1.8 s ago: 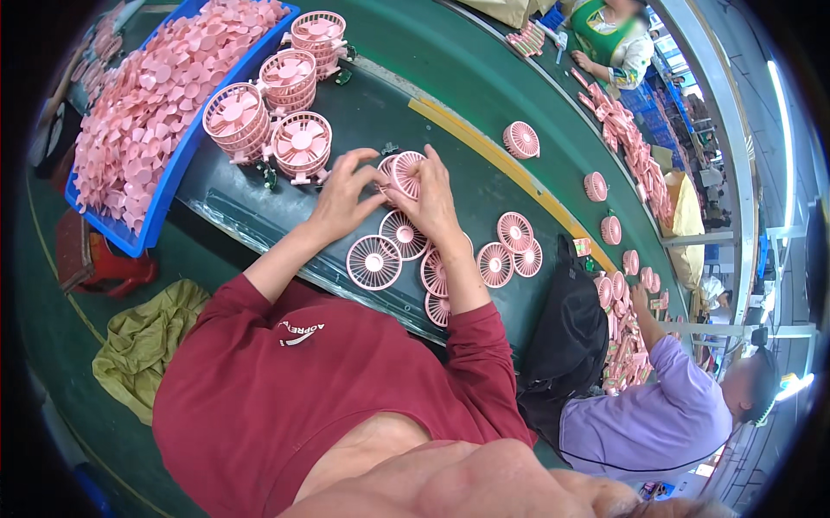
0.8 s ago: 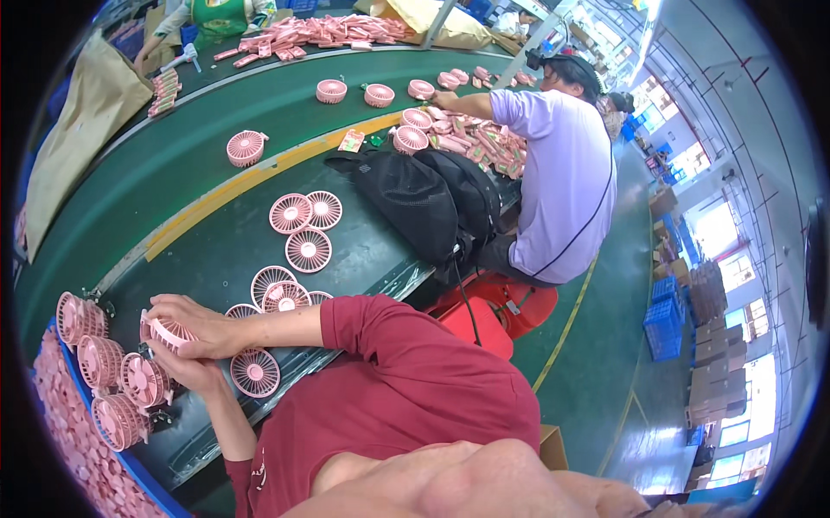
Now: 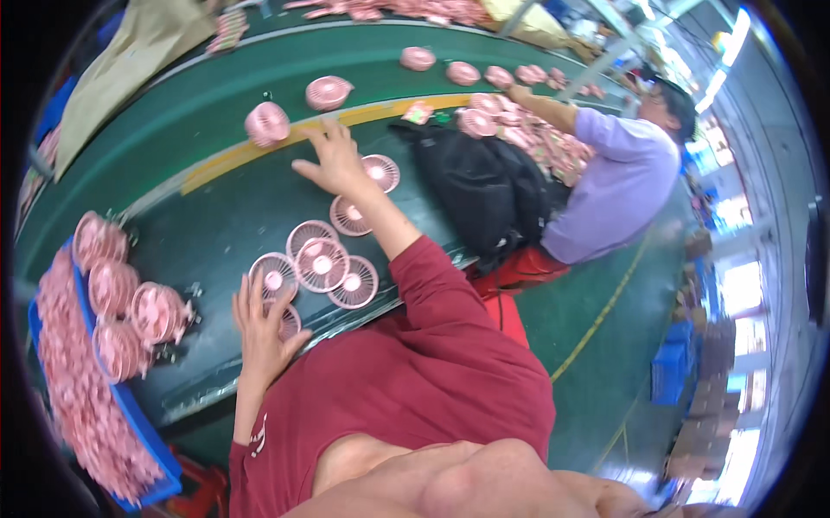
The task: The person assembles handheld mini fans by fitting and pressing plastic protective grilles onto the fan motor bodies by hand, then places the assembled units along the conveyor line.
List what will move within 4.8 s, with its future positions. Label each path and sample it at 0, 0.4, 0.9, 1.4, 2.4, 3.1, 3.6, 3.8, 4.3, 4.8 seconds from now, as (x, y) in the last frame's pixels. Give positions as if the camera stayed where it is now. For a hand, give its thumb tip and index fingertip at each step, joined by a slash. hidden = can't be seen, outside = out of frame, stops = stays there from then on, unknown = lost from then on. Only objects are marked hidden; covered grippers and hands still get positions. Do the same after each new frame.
pink fan motor body: (157, 312) (157, 312) (157, 312) (157, 312) (157, 312) (148, 273) (206, 245) (198, 249) (194, 261) (180, 246)
round pink fan grille: (338, 171) (333, 171) (279, 171) (278, 176) (333, 146) (295, 170) (209, 230) (199, 243) (193, 256) (191, 247)
round pink fan grille: (272, 278) (253, 242) (212, 226) stops
round pink fan grille: (353, 281) (353, 281) (353, 281) (347, 281) (258, 230) stops
round pink fan grille: (280, 322) (266, 280) (228, 271) (229, 279) stops
round pink fan grille: (322, 264) (322, 264) (261, 231) (254, 238) hidden hidden hidden hidden hidden hidden
round pink fan grille: (311, 241) (311, 241) (261, 216) (266, 245) stops
round pink fan grille: (379, 174) (371, 170) (321, 161) (323, 164) (323, 175) stops
round pink fan grille: (351, 214) (346, 213) (301, 210) (306, 217) stops
left hand: (301, 331)/(287, 289) (287, 285)/(275, 254) (257, 283)/(245, 234) (353, 315)/(365, 283) (205, 264)/(190, 244) (125, 279)/(114, 269) (181, 259)/(184, 231) (171, 254)/(190, 233) (167, 251)/(187, 227) (182, 259)/(187, 233)
right hand: (298, 169)/(307, 129) (323, 190)/(337, 158) (272, 194)/(287, 158) (273, 196)/(288, 160) (344, 137)/(337, 148) (284, 169)/(274, 150) (217, 220)/(205, 189) (209, 239)/(194, 220) (206, 293)/(185, 227) (202, 259)/(193, 207)

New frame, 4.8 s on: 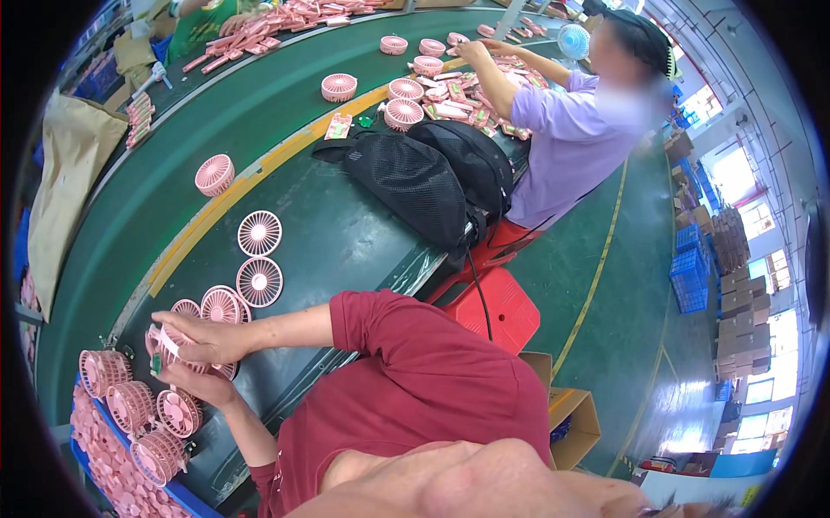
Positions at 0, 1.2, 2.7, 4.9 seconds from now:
pink fan motor body: (169, 347) (113, 337) stops
pink fan motor body: (99, 372) (99, 372) (96, 369) (160, 337)
round pink fan grille: (179, 342) (112, 334) stops
round pink fan grille: (185, 312) (185, 312) (180, 329) (156, 328)
left hand: (167, 368)/(164, 341) (217, 321)/(208, 311) (74, 362)/(71, 354) (165, 335)/(147, 335)
right hand: (180, 364)/(157, 318) (217, 194)/(212, 176) (191, 351)/(173, 332) (157, 309)/(149, 295)

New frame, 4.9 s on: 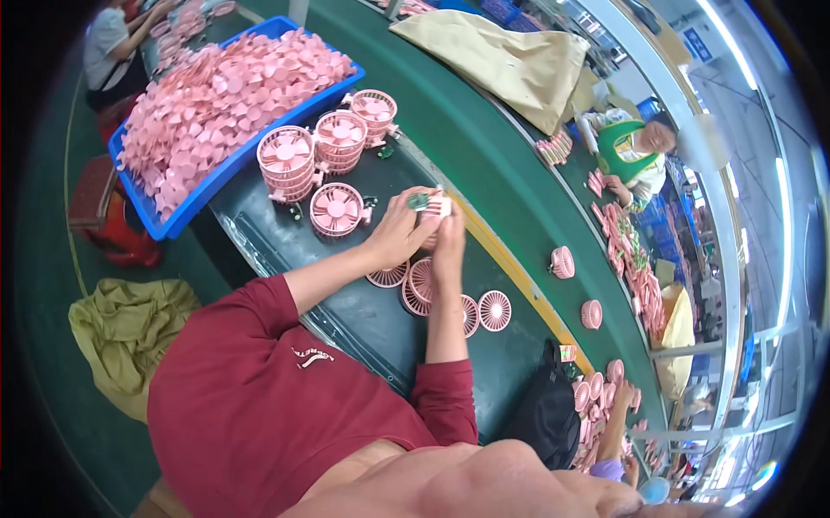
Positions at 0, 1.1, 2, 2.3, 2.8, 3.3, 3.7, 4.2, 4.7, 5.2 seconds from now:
pink fan motor body: (429, 218) (591, 298) stops
pink fan motor body: (340, 133) (372, 210) (409, 241) (464, 226) (573, 300) stops
pink fan motor body: (336, 208) (336, 208) (336, 208) (336, 208) (350, 214) (394, 204) (412, 243) (409, 238) (482, 218) (507, 228)
round pink fan grille: (442, 218) (593, 298) stops
round pink fan grille: (425, 278) (437, 263) (421, 242) (473, 226) (576, 300) stops
round pink fan grille: (386, 267) (386, 267) (386, 267) (386, 267) (386, 267) (421, 246) (415, 245) (421, 240) (491, 218) (510, 226)
left hand: (428, 222)/(425, 195) (375, 188)/(374, 180) (426, 242)/(427, 222) (420, 233)/(427, 201) (355, 202)/(359, 199) (391, 190)/(390, 182) (400, 208)/(429, 219) (406, 232)/(415, 217) (406, 211)/(411, 182) (298, 124)/(293, 122)
right hand: (447, 212)/(450, 197) (415, 272)/(452, 236) (443, 237)/(433, 216) (477, 217)/(488, 212) (398, 270)/(413, 235) (427, 253)/(429, 249) (409, 248)/(430, 216) (406, 252)/(430, 222) (486, 217)/(509, 212) (411, 300)/(433, 262)

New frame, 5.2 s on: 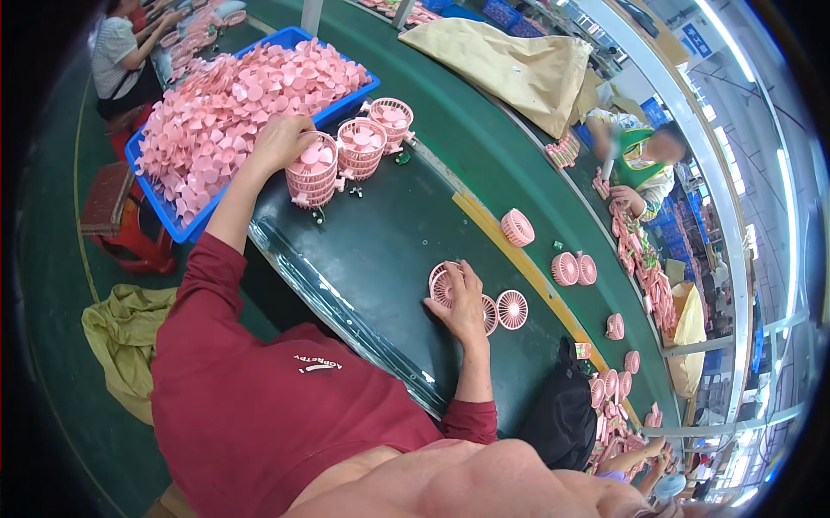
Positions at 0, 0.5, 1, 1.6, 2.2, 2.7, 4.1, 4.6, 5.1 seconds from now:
pink fan motor body: (311, 157) (393, 195) (425, 257) (439, 249) (586, 274) stops
pink fan motor body: (361, 140) (361, 140) (361, 140) (361, 140) (361, 140) (360, 140) (443, 251) (509, 221) (534, 224)
pink fan motor body: hidden hidden hidden hidden (357, 158) (359, 158) (374, 213) (374, 213) (383, 223)
round pink fan grille: (447, 290) (471, 257) (434, 258) (456, 254) (589, 274) stops
round pink fan grille: (444, 275) (444, 275) (444, 275) (444, 275) (444, 275) (449, 283) (451, 253) (517, 222) (536, 222)
left hand: (315, 134)/(309, 132) (371, 171)/(385, 167) (402, 225)/(425, 231) (408, 230)/(411, 216) (335, 142)/(334, 128) (350, 123)/(341, 122) (420, 229)/(430, 221) (433, 229)/(449, 212) (390, 210)/(390, 205)
right hand: (431, 302)/(451, 265) (499, 247)/(494, 225) (404, 269)/(423, 231) (420, 238)/(422, 217) (500, 242)/(518, 231) (440, 297)/(454, 263) (418, 260)/(447, 234) (494, 213)/(517, 206) (496, 311)/(524, 296)

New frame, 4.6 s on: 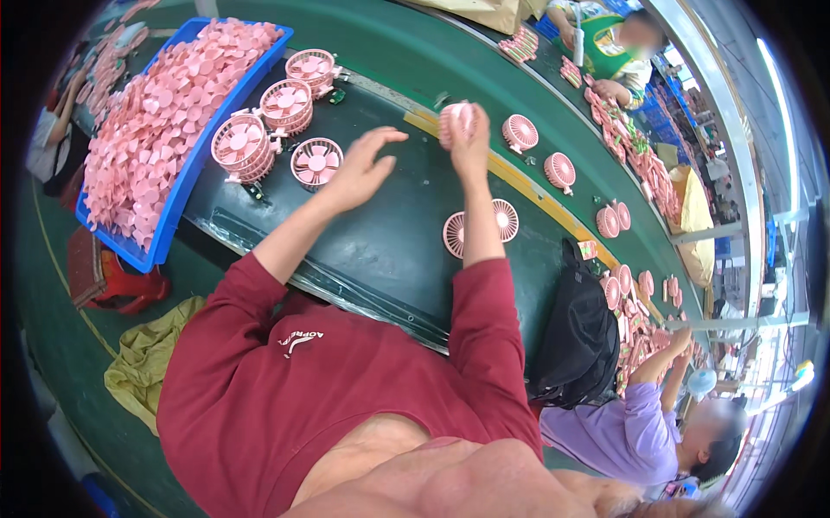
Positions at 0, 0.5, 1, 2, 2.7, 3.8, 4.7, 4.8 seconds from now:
pink fan motor body: (455, 126) (555, 175) stops
pink fan motor body: (316, 162) (330, 170) (390, 171) (361, 165) (523, 137) stops
pink fan motor body: (310, 69) (310, 69) (310, 69) (310, 69) (312, 79) (393, 184) (395, 181) (400, 182)
round pink fan grille: (464, 124) (558, 174) stops
round pink fan grille: (503, 220) (498, 215) (475, 190) (369, 159) (525, 134) stops
round pink fan grille: (459, 234) (459, 234) (459, 234) (459, 234) (446, 232) (399, 183) (411, 179) (417, 175)
left hand: (384, 158)/(396, 135) (338, 152)/(337, 147) (387, 147)/(403, 145) (377, 147)/(385, 139) (319, 61)/(327, 52) (381, 151)/(408, 151) (397, 182)/(401, 169) (408, 193)/(407, 176)
right hand: (450, 122)/(474, 108) (483, 224)/(509, 202) (486, 178)/(495, 166) (386, 156)/(389, 137) (433, 248)/(451, 207) (385, 199)/(406, 149) (410, 192)/(414, 152) (435, 187)/(409, 155)

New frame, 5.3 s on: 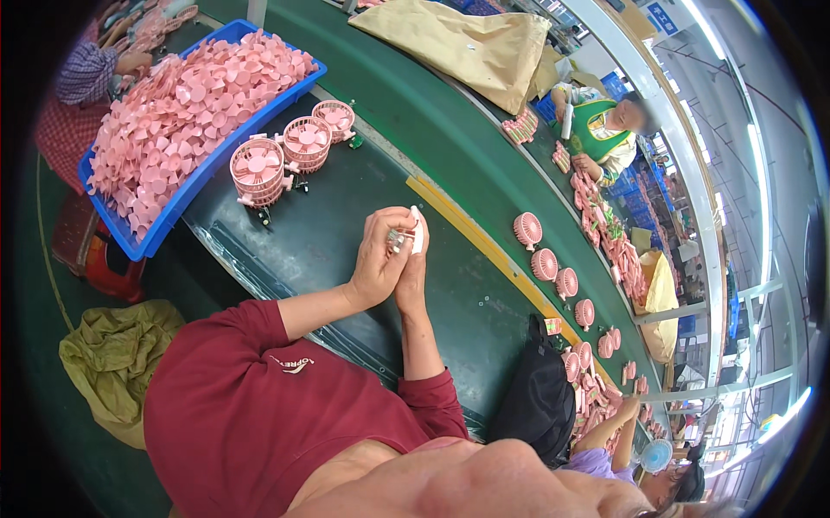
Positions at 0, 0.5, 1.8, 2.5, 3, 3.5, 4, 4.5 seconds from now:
pink fan motor body: (403, 238) (397, 223) (547, 237) stops
round pink fan grille: (418, 233) (411, 222) (550, 236) stops
left hand: (405, 238)/(406, 222) (404, 220)/(400, 203) (588, 316)/(589, 349) (617, 325)/(613, 360) (589, 310)/(587, 346) (412, 237)/(400, 262) (438, 294)/(443, 289) (441, 306)/(446, 306)
right hand: (417, 250)/(416, 213) (413, 231)/(410, 205) (456, 235)/(462, 232) stops

